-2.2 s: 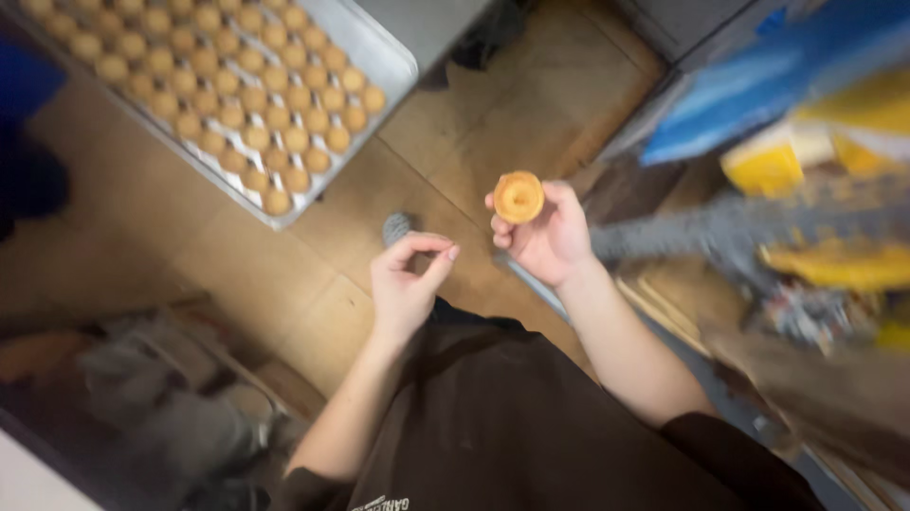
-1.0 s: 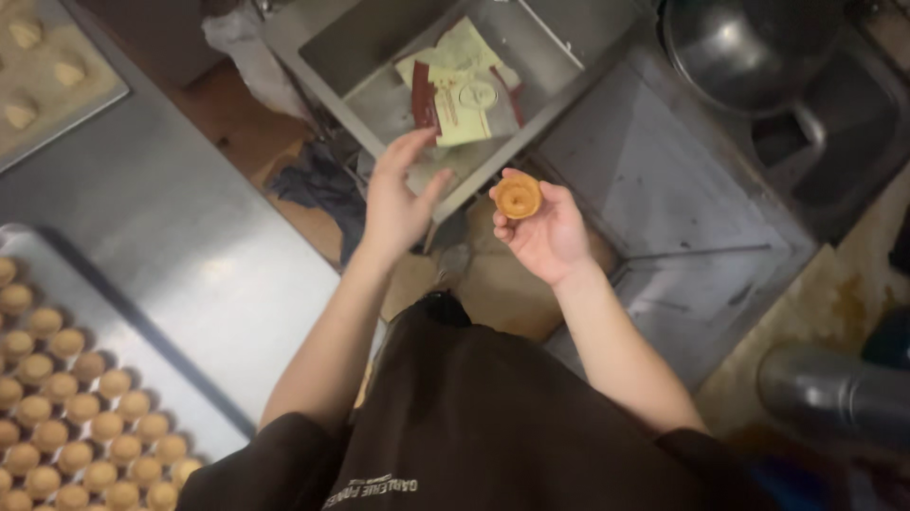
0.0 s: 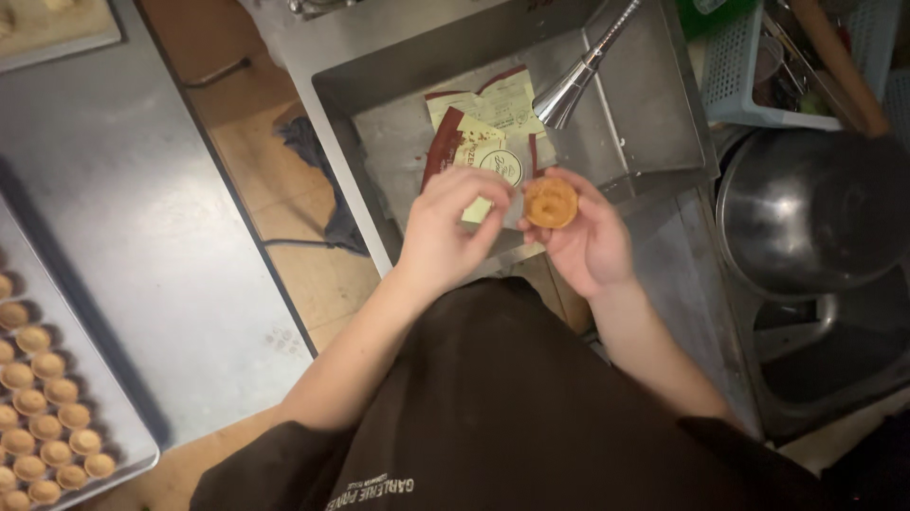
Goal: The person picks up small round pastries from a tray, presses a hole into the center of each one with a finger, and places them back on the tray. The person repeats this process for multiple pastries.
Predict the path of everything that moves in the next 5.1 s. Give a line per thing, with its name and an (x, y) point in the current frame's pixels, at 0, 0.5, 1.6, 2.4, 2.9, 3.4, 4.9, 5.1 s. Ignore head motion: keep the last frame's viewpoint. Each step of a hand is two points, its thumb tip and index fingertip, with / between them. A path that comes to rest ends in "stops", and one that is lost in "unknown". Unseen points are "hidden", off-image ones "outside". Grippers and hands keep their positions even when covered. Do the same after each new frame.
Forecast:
round golden pastry: (550, 203) (552, 188) (554, 169) (549, 188) (568, 182) (558, 190) (551, 181) (557, 174)
left hand: (504, 209)/(505, 199) (543, 211)/(550, 182) (537, 196)/(536, 161) (532, 196)/(524, 185) (532, 199)/(535, 179) (536, 195)/(537, 183) (528, 171)/(524, 165) (520, 176)/(516, 168)
right hand: (585, 197)/(551, 172) (583, 180)/(549, 158) (588, 160)/(550, 142) (576, 184)/(549, 158) (602, 167)/(562, 148) (590, 178)/(554, 156) (581, 174)/(554, 149) (592, 168)/(560, 143)

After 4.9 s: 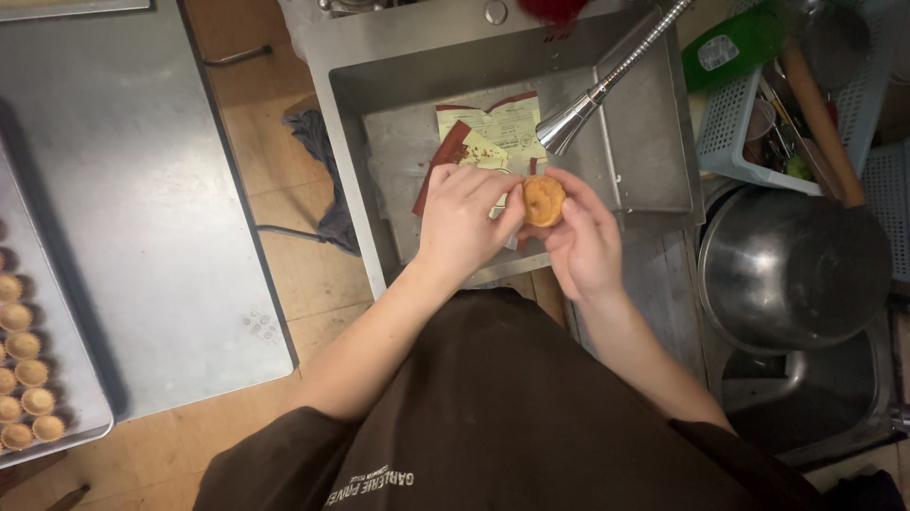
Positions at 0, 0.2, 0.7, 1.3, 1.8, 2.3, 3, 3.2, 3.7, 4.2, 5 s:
round golden pastry: (542, 202) (549, 197) (548, 201) (551, 202) (544, 214) (552, 209) (535, 222) (540, 217) (546, 203) stops
left hand: (520, 188)/(518, 182) (513, 192)/(510, 184) (522, 195)/(519, 192) (502, 197)/(506, 186) (523, 202)/(521, 196) (503, 199)/(510, 184) (519, 221)/(521, 211) (521, 226)/(516, 214) (530, 213)/(529, 200) (529, 209)/(528, 200) (526, 203)/(525, 192)
right hand: (570, 200)/(549, 173) (582, 196)/(555, 168) (576, 201)/(556, 171) (585, 198)/(556, 171) (573, 212)/(551, 185) (588, 205)/(557, 180) (558, 219)/(541, 194) (562, 215)/(546, 190) (553, 215)/(556, 180) stops

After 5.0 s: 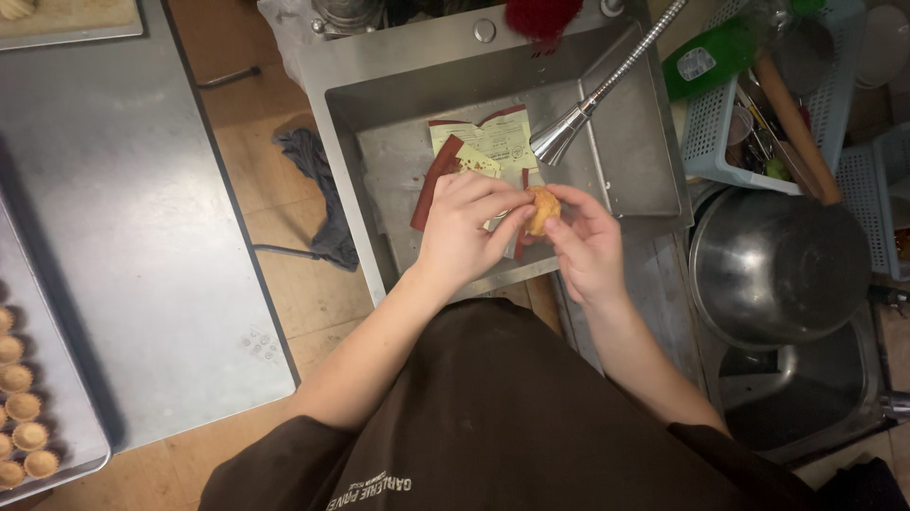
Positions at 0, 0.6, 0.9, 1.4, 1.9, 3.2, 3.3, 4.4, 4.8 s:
round golden pastry: (542, 212) (544, 209) (547, 209) (530, 217) (524, 229) (299, 386) (247, 428) outside outside
left hand: (528, 213)/(527, 202) (503, 197)/(510, 193) (513, 195)/(511, 200) (518, 212)/(517, 203) (490, 205)/(491, 198) (317, 416)/(283, 405) (277, 448)/(241, 437) outside outside
right hand: (549, 219)/(547, 188) (562, 218)/(557, 188) (564, 218)/(559, 187) (539, 227)/(541, 192) (545, 233)/(537, 204) (346, 333)/(310, 306) (296, 382)/(260, 344) outside outside

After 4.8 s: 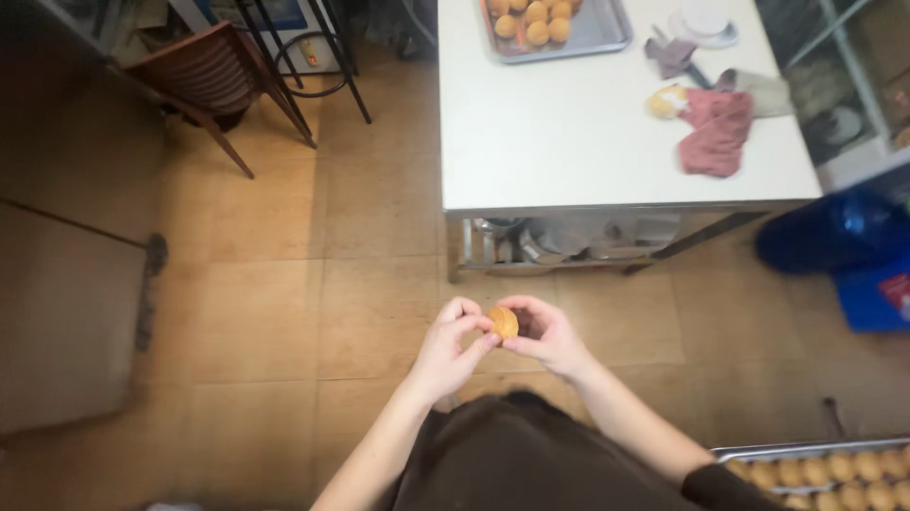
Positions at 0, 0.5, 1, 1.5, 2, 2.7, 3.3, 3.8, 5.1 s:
round golden pastry: (502, 324) (399, 118) outside outside outside stops
left hand: (494, 338)/(488, 329) (398, 140)/(394, 122) outside outside outside outside outside outside outside
right hand: (507, 343)/(501, 306) (415, 144)/(413, 131) (412, 13)/(410, 20) (474, 10)/(478, 18) outside outside outside outside outside

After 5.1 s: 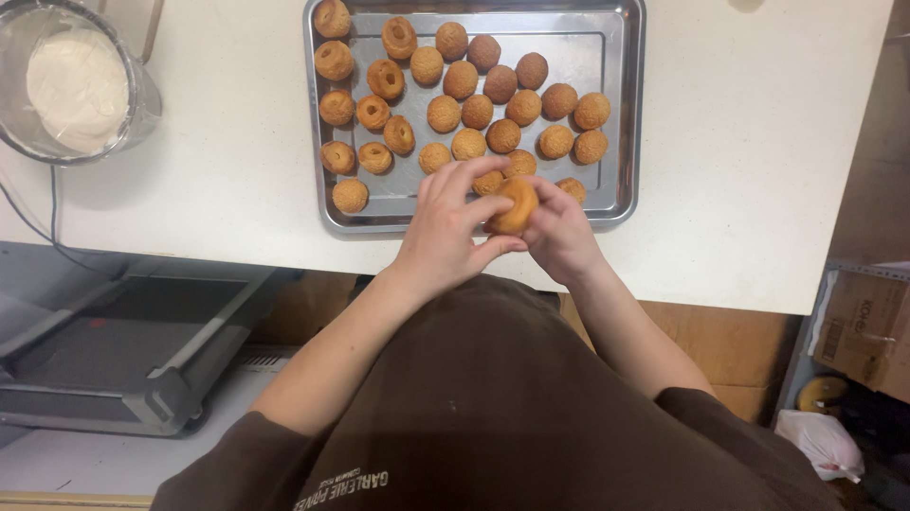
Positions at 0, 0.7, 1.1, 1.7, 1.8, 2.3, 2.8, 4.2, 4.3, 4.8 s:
round golden pastry: (512, 206) (522, 201) (539, 212) (696, 249) (730, 241) (825, 229) (844, 210) (836, 226) (833, 225) (814, 225)
left hand: (522, 251)/(507, 212) (503, 223)/(499, 212) (511, 228)/(508, 219) (667, 249)/(671, 244) (711, 246)/(719, 236) (831, 243)/(838, 233) (842, 222)/(865, 213) (840, 235)/(859, 226) (838, 228)/(857, 219) (836, 239)/(839, 232)
right hand: (537, 211)/(509, 181) (555, 187)/(512, 188) (577, 205)/(529, 197) (748, 247)/(707, 222) (782, 243)/(738, 220) (855, 213)/(805, 202) (865, 193)/(817, 188) (855, 206)/(808, 204) (855, 206)/(806, 202) (842, 212)/(794, 202)

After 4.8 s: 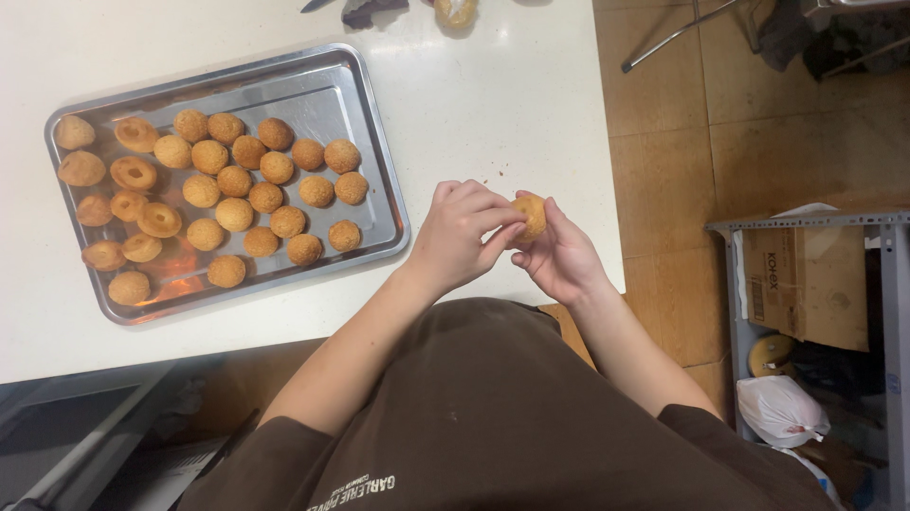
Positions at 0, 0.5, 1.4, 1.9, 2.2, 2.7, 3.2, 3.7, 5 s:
round golden pastry: (526, 217) (526, 218) (504, 181) (572, 189) (562, 188) (550, 193) (514, 220) (308, 234) (186, 276)
round golden pastry: (128, 288) (128, 288) (128, 288) (128, 288) (128, 288) (128, 288) (128, 288) (128, 288) (159, 288)
left hand: (519, 229)/(517, 222) (519, 225)/(515, 220) (386, 231)/(390, 220) (429, 224)/(430, 226) (432, 236)/(430, 232) (431, 230)/(436, 227) (397, 224)/(403, 209) (229, 264)/(212, 258) (178, 298)/(150, 271)
right hand: (554, 198)/(520, 197) (552, 200)/(519, 197) (526, 161)/(502, 165) (597, 176)/(573, 174) (586, 176)/(565, 174) (576, 180)/(553, 178) (536, 204)/(514, 201) (310, 237)/(309, 216) (216, 293)/(200, 260)

